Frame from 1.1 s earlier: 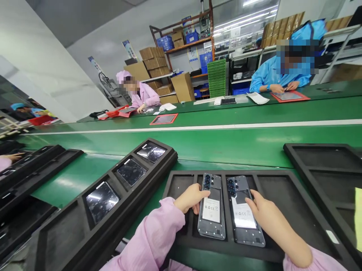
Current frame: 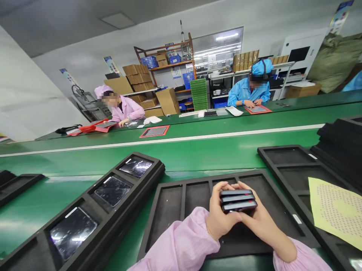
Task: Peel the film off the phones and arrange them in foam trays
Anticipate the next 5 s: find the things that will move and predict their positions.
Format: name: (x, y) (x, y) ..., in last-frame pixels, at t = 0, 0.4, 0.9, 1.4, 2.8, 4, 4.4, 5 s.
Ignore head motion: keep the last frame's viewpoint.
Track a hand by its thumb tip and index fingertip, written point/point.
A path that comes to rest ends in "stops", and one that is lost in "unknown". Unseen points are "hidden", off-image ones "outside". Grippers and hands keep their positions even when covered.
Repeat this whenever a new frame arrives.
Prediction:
dark smartphone: (238, 196) (246, 214) (236, 187) (237, 212) (242, 210) (246, 220) (248, 227) (248, 225)
dark smartphone: (239, 206) (251, 229) (236, 203) (230, 212) (233, 218) (249, 236) (252, 245) (251, 241)
left hand: (242, 213)/(230, 186) (250, 240)/(240, 207) (231, 188)/(228, 185) (219, 173)/(224, 172) (227, 176)/(227, 173) (240, 222)/(237, 215) (241, 229)/(238, 218) (240, 225)/(237, 217)
right hand: (236, 205)/(238, 182) (241, 217)/(245, 211) (240, 212)/(237, 203) (229, 193)/(227, 189) (238, 203)/(223, 205) (250, 235)/(244, 212) (252, 240)/(246, 219) (253, 241)/(246, 218)

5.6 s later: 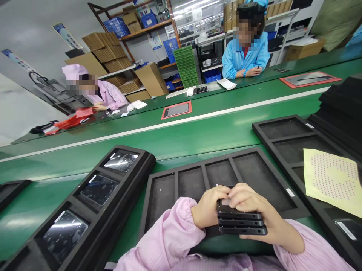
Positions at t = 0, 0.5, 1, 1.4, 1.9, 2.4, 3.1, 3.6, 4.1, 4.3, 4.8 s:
dark smartphone: (240, 213) (240, 215) (239, 216) (242, 215) (250, 208) (231, 191) (226, 188) (227, 188) (228, 189) stops
dark smartphone: (243, 230) (244, 236) (243, 237) (247, 233) (244, 226) (222, 194) (217, 190) (217, 190) (218, 192) stops
left hand: (233, 209)/(229, 202) (233, 212)/(232, 203) (233, 212)/(233, 203) (236, 217)/(230, 202) (229, 196)/(235, 196) (216, 180)/(222, 161) (214, 171)/(215, 159) (216, 174)/(215, 159) (216, 173)/(215, 158) (216, 175)/(214, 159) (220, 180)/(215, 157)
right hand: (244, 237)/(238, 212) (245, 239)/(238, 217) (246, 242)/(239, 218) (246, 236)/(239, 213) (264, 202)/(251, 198) (216, 160)/(217, 160) (217, 167)/(214, 161) (218, 170)/(214, 160) (215, 168)/(214, 161) (215, 171)/(213, 162) (220, 176)/(214, 159)

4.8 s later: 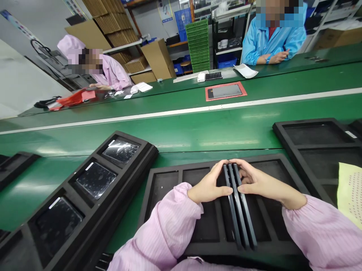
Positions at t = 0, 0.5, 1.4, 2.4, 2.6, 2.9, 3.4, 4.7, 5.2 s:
dark smartphone: (245, 205) (257, 213) (230, 200) (211, 189) (211, 189) (216, 189) (268, 182) (260, 178) (260, 178)
dark smartphone: hidden hidden hidden hidden hidden hidden (214, 193) (217, 186) (216, 193)
dark smartphone: (232, 206) (240, 218) hidden hidden hidden hidden hidden hidden hidden
left hand: (235, 192)/(228, 160) (246, 214)/(236, 192) (230, 221)/(231, 208) (209, 179)/(218, 179) (207, 175)/(216, 174) (209, 177)/(216, 174) (215, 185)/(217, 179) (215, 190)/(217, 187) (209, 175)/(219, 176)
right hand: (235, 187)/(226, 162) (231, 180)/(234, 155) (225, 171)/(220, 171) (227, 206)/(209, 210) (221, 180)/(221, 183) (222, 166)/(226, 174) (271, 167)/(269, 168) (226, 207)/(212, 210) (226, 162)/(230, 171)

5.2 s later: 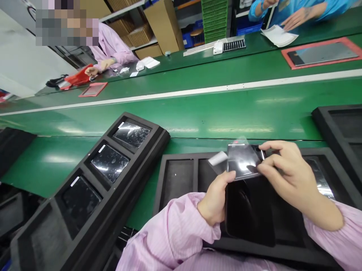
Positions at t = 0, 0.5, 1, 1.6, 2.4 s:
dark smartphone: (249, 194) (273, 185) (282, 205) (282, 205) hidden
dark smartphone: hidden (229, 177) (251, 199) (260, 200) (248, 190)
left hand: (239, 171)/(249, 172) (231, 163)/(233, 161) (257, 195)/(253, 185) (264, 212)/(259, 204) (242, 174)/(248, 179)
right hand: (264, 158)/(265, 167) (284, 144)/(279, 141) (276, 153)/(268, 157) (278, 163)/(274, 168) (275, 226)/(249, 222)

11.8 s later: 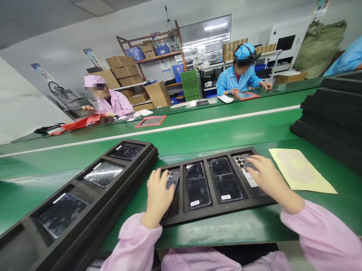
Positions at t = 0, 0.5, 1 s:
left hand: (171, 185)/(169, 172) (203, 190)/(204, 174) (183, 185)/(186, 179)
right hand: (246, 169)/(241, 162) (218, 184)/(214, 180) (232, 179)/(226, 172)

